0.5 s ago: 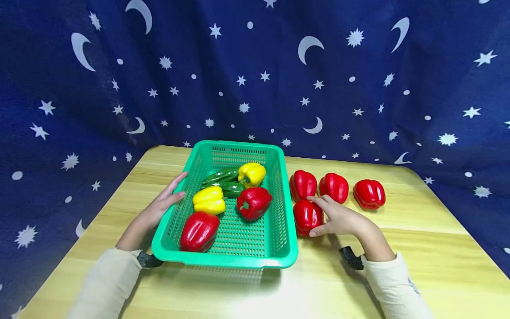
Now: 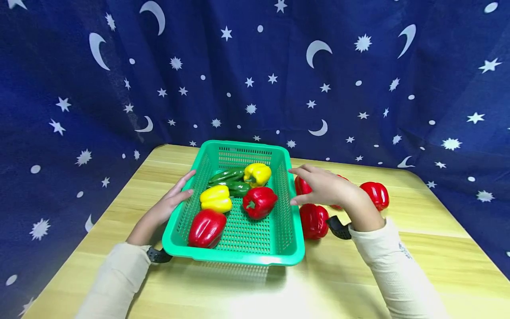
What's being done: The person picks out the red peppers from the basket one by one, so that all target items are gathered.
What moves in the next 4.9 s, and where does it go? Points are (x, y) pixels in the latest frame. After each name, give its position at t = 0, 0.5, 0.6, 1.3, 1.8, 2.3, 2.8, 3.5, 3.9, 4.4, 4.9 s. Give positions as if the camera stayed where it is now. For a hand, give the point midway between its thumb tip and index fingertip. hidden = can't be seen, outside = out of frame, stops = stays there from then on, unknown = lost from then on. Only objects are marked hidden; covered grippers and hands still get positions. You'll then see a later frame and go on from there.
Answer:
red bell pepper: (207, 229) (207, 229) (207, 229) (205, 229) (206, 227) (218, 215) (247, 204) (286, 197) (317, 197) (355, 209) (352, 215)

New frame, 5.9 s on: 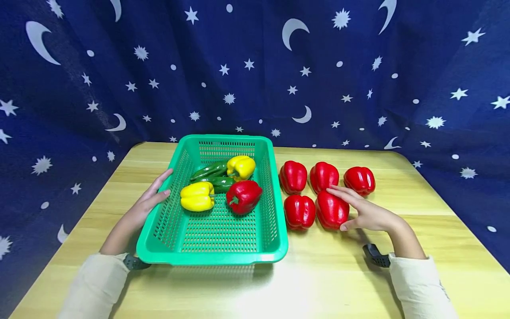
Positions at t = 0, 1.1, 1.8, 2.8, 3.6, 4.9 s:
red bell pepper: (244, 198) (244, 198) (231, 206) (227, 203) (284, 183) (369, 210)
right hand: (341, 211) (266, 183) (247, 199) (233, 203) (296, 184) (384, 215)

